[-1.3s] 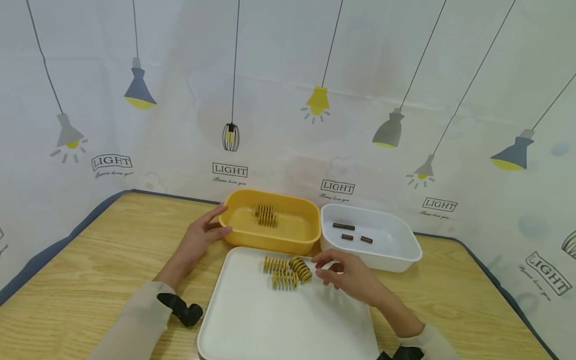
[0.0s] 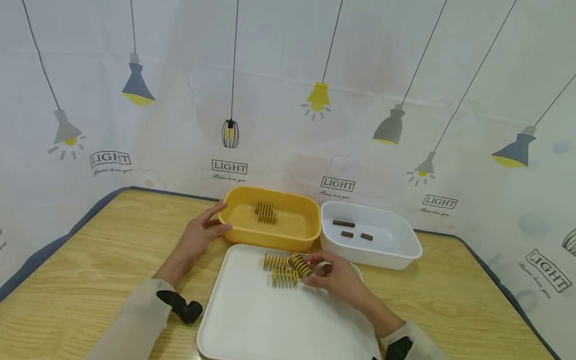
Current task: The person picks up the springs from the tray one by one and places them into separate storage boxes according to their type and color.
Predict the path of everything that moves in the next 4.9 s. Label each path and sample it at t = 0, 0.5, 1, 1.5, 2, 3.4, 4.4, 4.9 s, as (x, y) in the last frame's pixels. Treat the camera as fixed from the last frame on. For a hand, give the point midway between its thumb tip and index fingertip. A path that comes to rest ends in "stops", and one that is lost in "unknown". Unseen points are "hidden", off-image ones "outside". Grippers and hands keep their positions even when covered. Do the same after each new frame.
yellow coil spring: (301, 266) (301, 265) (302, 266) (301, 267) (299, 269) (302, 238) (271, 220) (257, 223)
right hand: (304, 267) (301, 265) (301, 264) (300, 265) (299, 267) (300, 238) (273, 220) (258, 220)

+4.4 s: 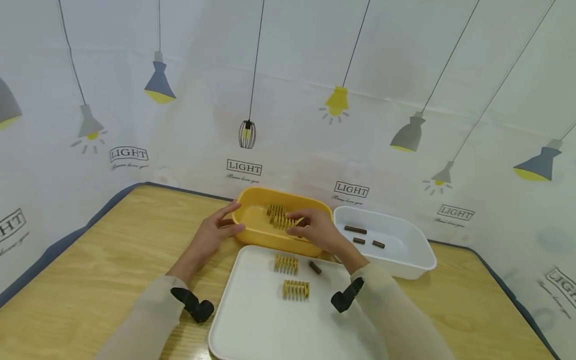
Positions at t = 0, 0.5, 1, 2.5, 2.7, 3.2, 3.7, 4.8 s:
yellow coil spring: (284, 222) (269, 224) (258, 225) (256, 210) stops
right hand: (286, 222) (271, 221) (261, 222) (273, 216) (279, 220) (293, 260) (299, 287) (294, 289)

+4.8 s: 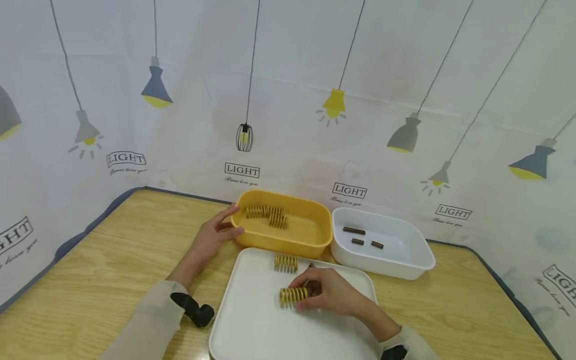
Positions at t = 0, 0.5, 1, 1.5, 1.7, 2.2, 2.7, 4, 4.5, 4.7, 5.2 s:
yellow coil spring: (293, 295) (295, 288) (304, 261) (309, 239) (307, 233) (300, 224) (296, 225) (298, 229) (300, 221) stops
right hand: (293, 292) (295, 284) (303, 261) (306, 239) (306, 233) (301, 225) (298, 225) (298, 222) (300, 220) (301, 221) (302, 225)

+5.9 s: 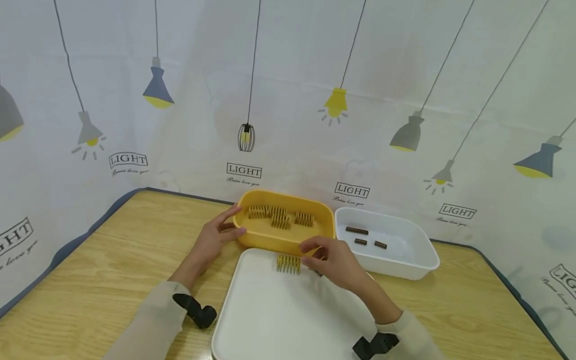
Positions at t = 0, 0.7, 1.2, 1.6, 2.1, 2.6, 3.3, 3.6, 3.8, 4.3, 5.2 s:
yellow coil spring: (289, 264) (288, 264) (288, 278) (288, 280) (288, 282) (287, 283) (305, 265) (319, 254) (328, 246) (349, 233) (356, 234)
right hand: (301, 252) (295, 263) (291, 271) (289, 278) (290, 279) (289, 280) (306, 264) (318, 254) (327, 248) (346, 234) (352, 232)

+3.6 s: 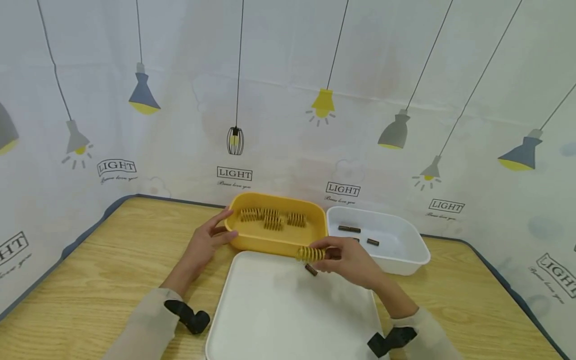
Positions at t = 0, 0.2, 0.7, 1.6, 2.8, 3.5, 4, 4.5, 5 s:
yellow coil spring: (311, 254) (320, 246) (340, 232) (348, 232) (343, 220) (312, 214) (301, 220) (297, 226) (295, 227)
right hand: (310, 254) (319, 247) (337, 233) (344, 231) (339, 220) (312, 214) (302, 219) (297, 225) (299, 224)

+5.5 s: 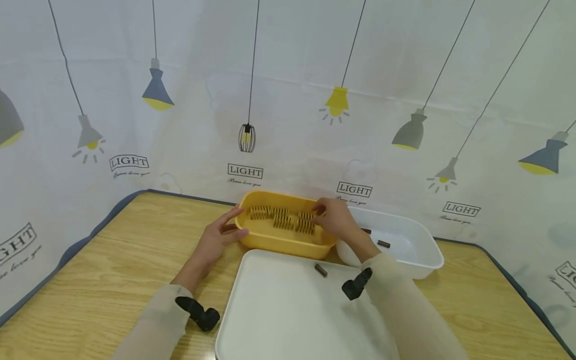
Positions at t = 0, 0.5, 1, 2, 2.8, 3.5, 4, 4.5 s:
small brown spring: (320, 270) (320, 270) (320, 270) (317, 271) (311, 278) (311, 284) (312, 283) (330, 264)
right hand: (312, 214) (324, 228) (327, 253) (320, 266) (315, 275) (312, 280) (314, 279) (330, 262)

